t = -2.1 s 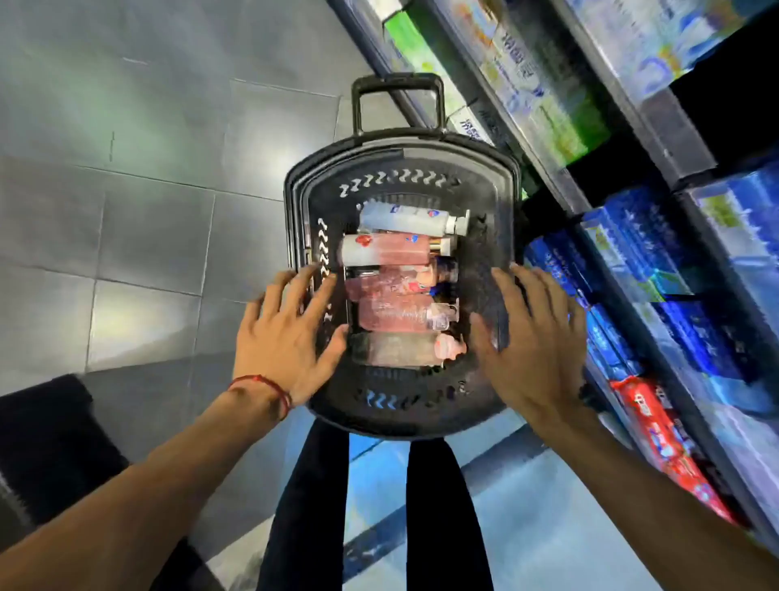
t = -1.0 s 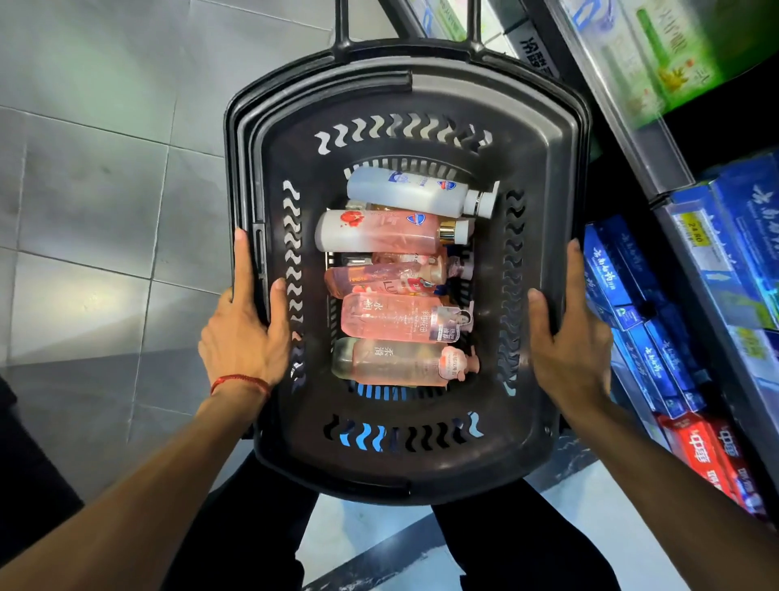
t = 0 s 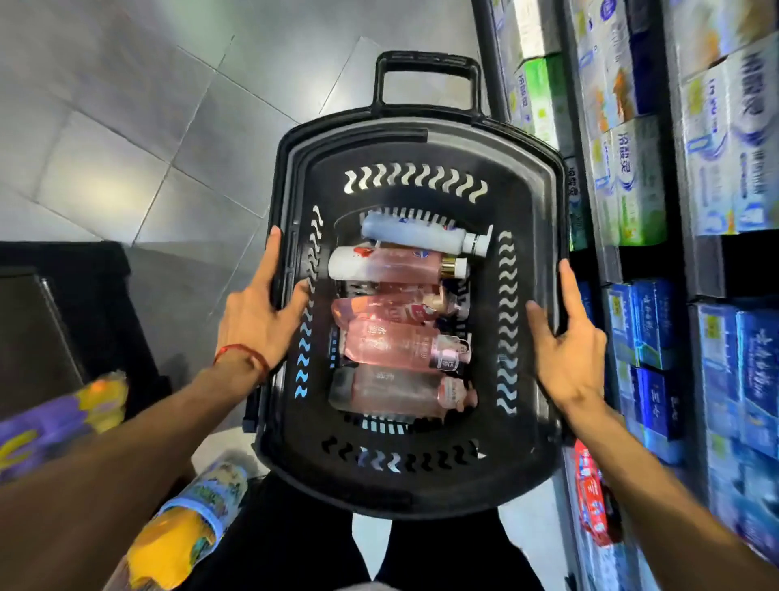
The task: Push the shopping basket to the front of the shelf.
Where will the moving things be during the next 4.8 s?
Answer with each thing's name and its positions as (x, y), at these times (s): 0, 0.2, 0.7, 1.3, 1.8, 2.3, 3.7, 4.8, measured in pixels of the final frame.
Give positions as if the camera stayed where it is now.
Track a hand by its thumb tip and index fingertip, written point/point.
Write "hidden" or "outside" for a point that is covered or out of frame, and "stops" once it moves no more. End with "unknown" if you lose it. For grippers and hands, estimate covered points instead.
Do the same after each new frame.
black plastic shopping basket: (411, 312) (355, 276) outside outside outside hidden hidden outside
left hand: (299, 279)/(265, 220) (226, 256)/(169, 183) outside outside unknown
right hand: (535, 299)/(573, 256) (518, 250)/(560, 188) outside outside unknown

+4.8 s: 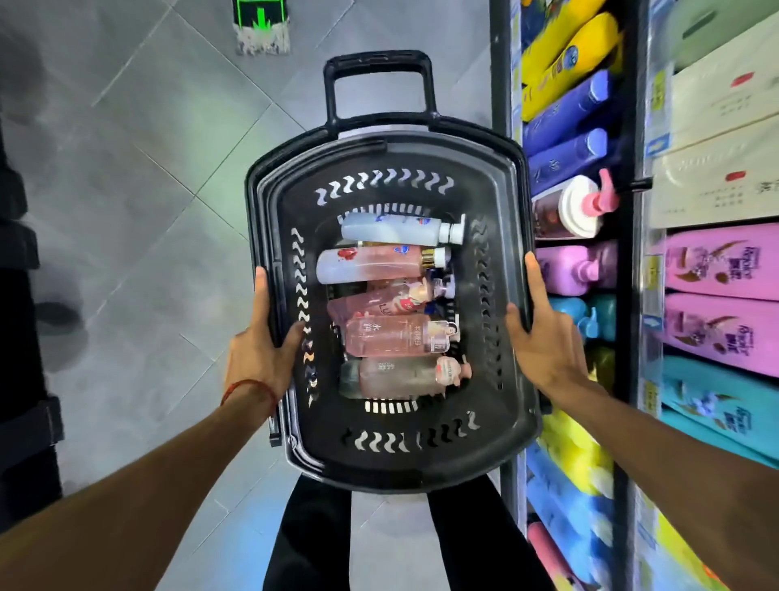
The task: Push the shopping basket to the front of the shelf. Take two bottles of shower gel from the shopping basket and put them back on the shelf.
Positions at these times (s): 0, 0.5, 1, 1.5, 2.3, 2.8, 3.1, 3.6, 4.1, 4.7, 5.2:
pink Safeguard pomegranate bottle with gold collar: (375, 263) (375, 263) (375, 263) (375, 263) (375, 263) (375, 263) (375, 263) (375, 263) (375, 263) (381, 256) (390, 317)
left hand: (300, 323)/(253, 269) (313, 355)/(264, 300) (320, 567)/(303, 431) outside unknown
right hand: (513, 307)/(537, 254) (508, 338)/(526, 290) (524, 561)/(554, 457) outside unknown

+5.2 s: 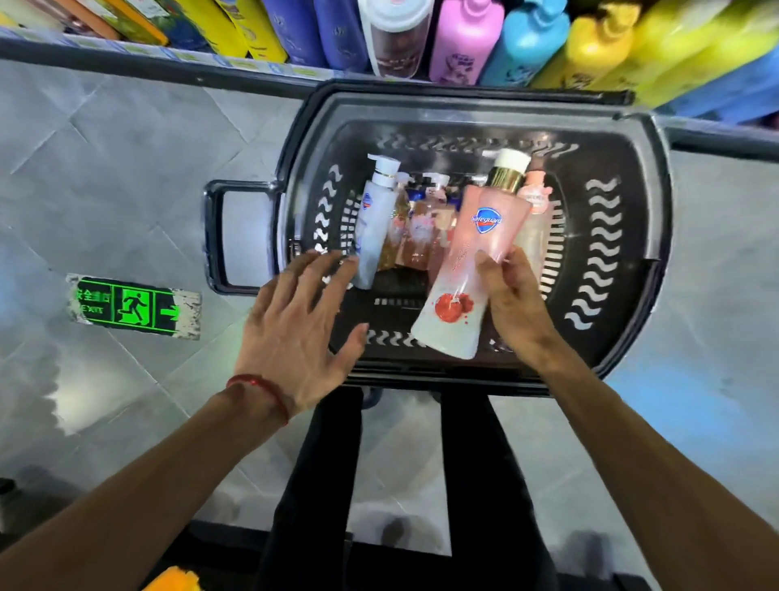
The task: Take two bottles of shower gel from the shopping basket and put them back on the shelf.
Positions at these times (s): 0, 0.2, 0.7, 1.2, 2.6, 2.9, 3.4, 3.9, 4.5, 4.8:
pink Safeguard pomegranate bottle with gold collar: (472, 266) (512, 277) (500, 266) (484, 253) hidden hidden hidden hidden hidden hidden
left hand: (360, 321)/(343, 259) (383, 320)/(364, 261) (400, 254)/(363, 218) (393, 247)/(365, 219) unknown
right hand: (481, 254)/(483, 249) (529, 259)/(519, 254) (486, 253)/(499, 244) (476, 239)/(487, 234) unknown

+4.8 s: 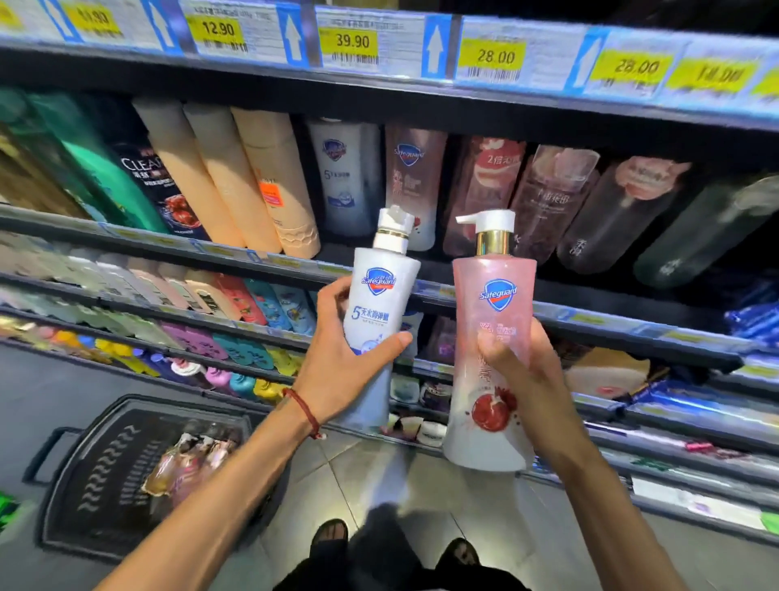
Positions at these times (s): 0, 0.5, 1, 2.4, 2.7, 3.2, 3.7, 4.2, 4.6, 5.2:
white Safeguard pump bottle: (372, 329) (384, 296) (394, 232) (331, 200) stops
pink Safeguard pomegranate bottle with gold collar: (492, 356) (537, 350) (493, 352) (448, 329) (446, 329) (447, 329) (441, 321) (446, 297) (486, 281) (468, 230)
left hand: (406, 341)/(363, 287) (416, 312)/(367, 256) (410, 265)/(384, 192) (365, 221)/(305, 189) (358, 215)/(301, 185) (355, 218)/(296, 189) (355, 301)/(343, 265) stops
right hand: (479, 338)/(478, 316) (517, 325)/(512, 300) (490, 323)/(492, 302) (453, 311)/(460, 289) (450, 310)/(457, 287) (452, 313)/(460, 290) (445, 317)/(458, 292) (450, 294)/(479, 277) (484, 276)/(513, 265) (445, 230)/(487, 225)

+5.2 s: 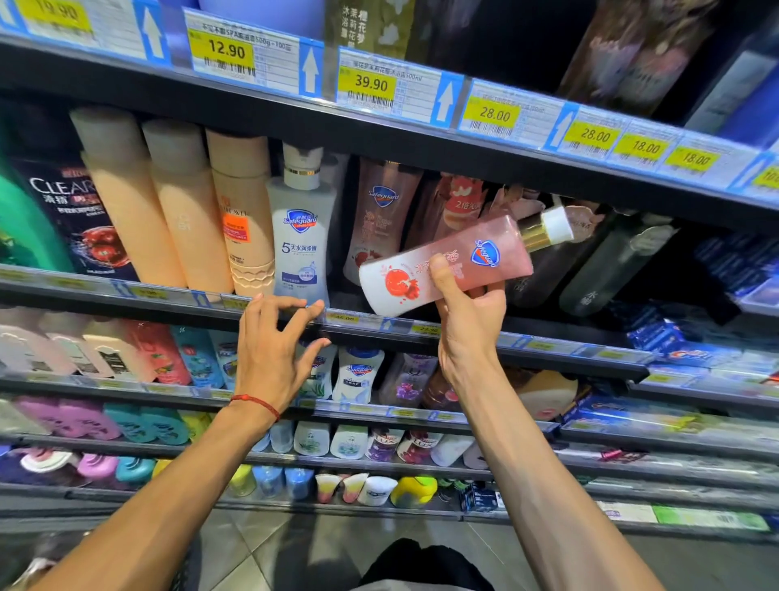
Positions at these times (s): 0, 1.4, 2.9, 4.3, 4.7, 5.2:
pink Safeguard pomegranate bottle with gold collar: (453, 264) (376, 244) (378, 255) hidden hidden hidden
left hand: (320, 338)/(311, 302) (320, 338)/(310, 302) outside/(228, 552) outside outside outside
right hand: (425, 265)/(455, 262) (376, 285)/(388, 275) outside/(328, 486) outside outside outside

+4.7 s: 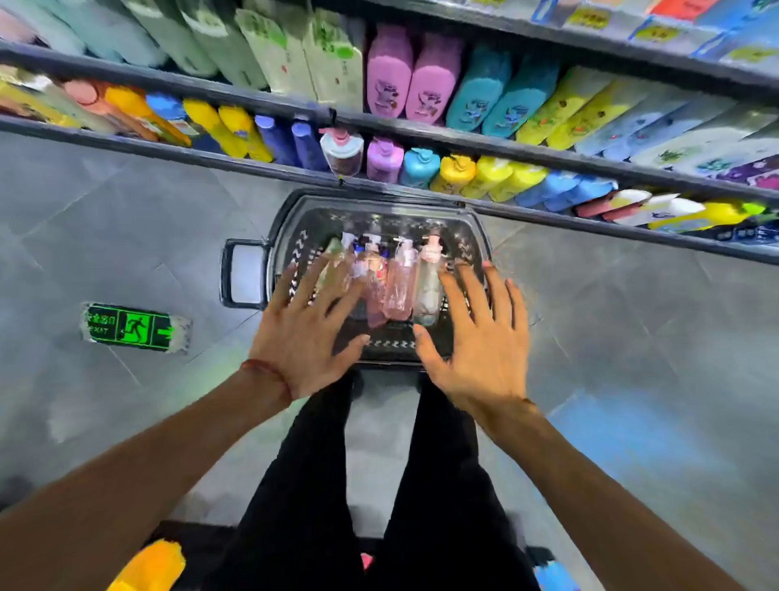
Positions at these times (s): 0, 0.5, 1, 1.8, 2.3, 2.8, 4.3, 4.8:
frosted pale pink bottle with peach pump: (428, 284) (428, 284) (428, 284) (426, 296) (426, 300) (425, 294) (443, 309) (486, 339)
pink grapefruit bottle with red tag: (375, 290) (375, 290) (375, 290) (375, 290) (375, 290) (376, 286) (405, 303) (431, 336)
left hand: (359, 333)/(351, 277) (365, 333)/(362, 295) (381, 303)/(376, 272) (375, 313)/(365, 283) (379, 302)/(363, 285) (379, 297)/(370, 286) (398, 285)/(410, 287) (448, 331)/(441, 311)
right hand: (425, 322)/(451, 270) (414, 329)/(437, 300) (416, 287)/(440, 270) (415, 305)/(436, 298) (414, 311)/(430, 301) (414, 304)/(431, 293) (434, 314)/(443, 304) (474, 347)/(485, 337)

